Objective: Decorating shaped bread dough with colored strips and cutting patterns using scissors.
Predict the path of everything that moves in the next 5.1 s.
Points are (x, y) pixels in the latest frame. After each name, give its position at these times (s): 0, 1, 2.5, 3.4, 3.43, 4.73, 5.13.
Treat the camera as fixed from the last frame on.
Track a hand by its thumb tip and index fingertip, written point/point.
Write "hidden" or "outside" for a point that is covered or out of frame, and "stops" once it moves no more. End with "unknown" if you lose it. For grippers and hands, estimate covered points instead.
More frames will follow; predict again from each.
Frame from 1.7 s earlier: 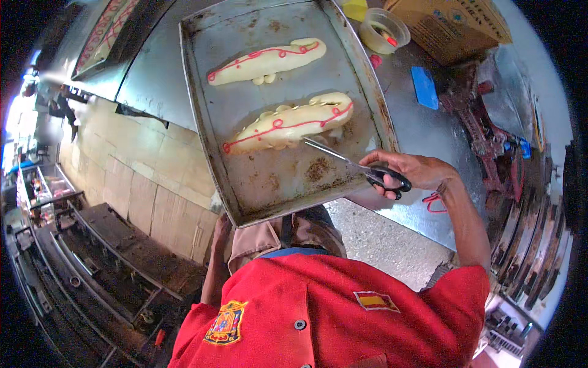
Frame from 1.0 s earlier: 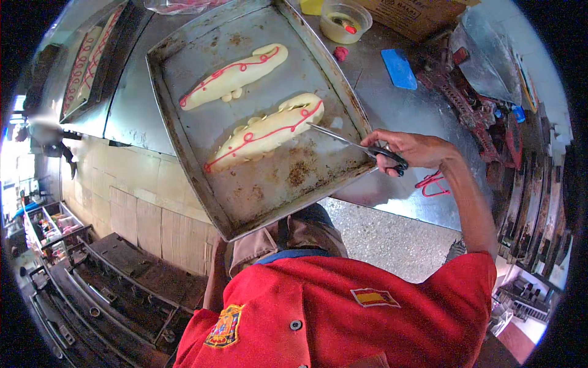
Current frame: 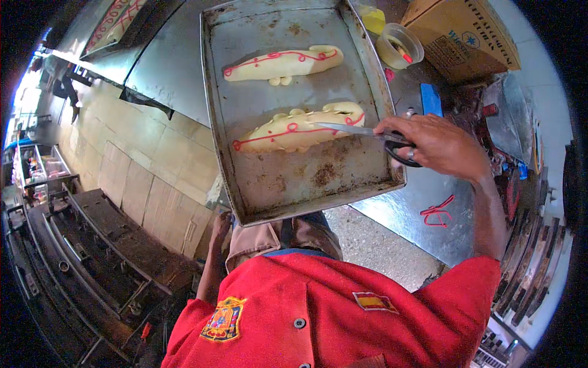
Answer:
black-handled scissors: (377, 135) (353, 153) (244, 116) (250, 117) (250, 115) (326, 79) (346, 80)
right hand: (404, 158)/(388, 132) (383, 176)/(367, 147) (277, 113)/(244, 127) (274, 115)/(248, 131) (275, 113)/(250, 128) (361, 102)/(338, 77) (376, 98)/(352, 76)

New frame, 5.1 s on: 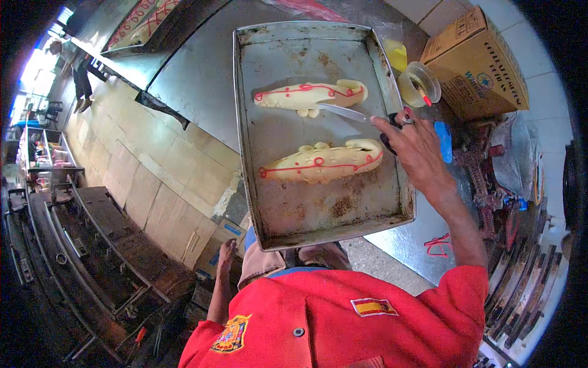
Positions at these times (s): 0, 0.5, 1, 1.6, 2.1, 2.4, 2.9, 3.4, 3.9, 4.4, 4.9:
black-handled scissors: (369, 120) (379, 121) (395, 115) (351, 62) (310, 59) (305, 59) (306, 62) (328, 53) (359, 64) (383, 77) (396, 74)
left hand: (234, 240)/(235, 239) (228, 233)/(231, 231) (234, 236)/(235, 233) (234, 231)/(235, 230) (214, 215)/(216, 217) (216, 212)/(219, 214) (211, 208)/(214, 212) (210, 203)/(215, 206) (211, 206)/(216, 208) (222, 221)/(224, 221) (229, 229)/(232, 228)
right hand: (395, 139)/(376, 117) (407, 141)/(391, 121) (415, 135)/(406, 111) (384, 66)/(359, 47) (317, 60)/(316, 54) (312, 62)/(315, 60) (322, 52)/(320, 55) (345, 49)/(339, 49) (377, 72)/(368, 62) (401, 85)/(389, 74) (412, 90)/(400, 76)

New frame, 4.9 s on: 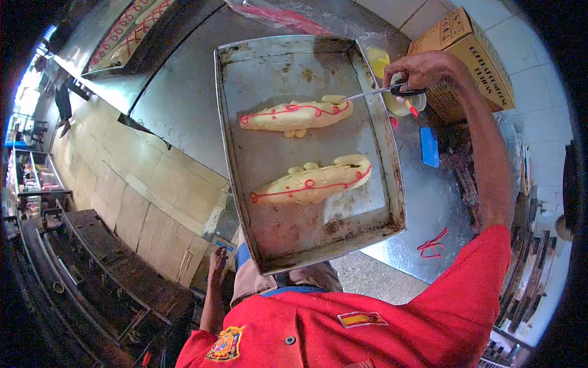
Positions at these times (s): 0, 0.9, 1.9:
black-handled scissors: (384, 89) (376, 118) (430, 190)
left hand: (224, 246)/(227, 245) (228, 248)/(229, 247) (250, 204)/(232, 181)
right hand: (401, 105)/(388, 90) (400, 132)/(386, 112) (431, 197)/(435, 177)

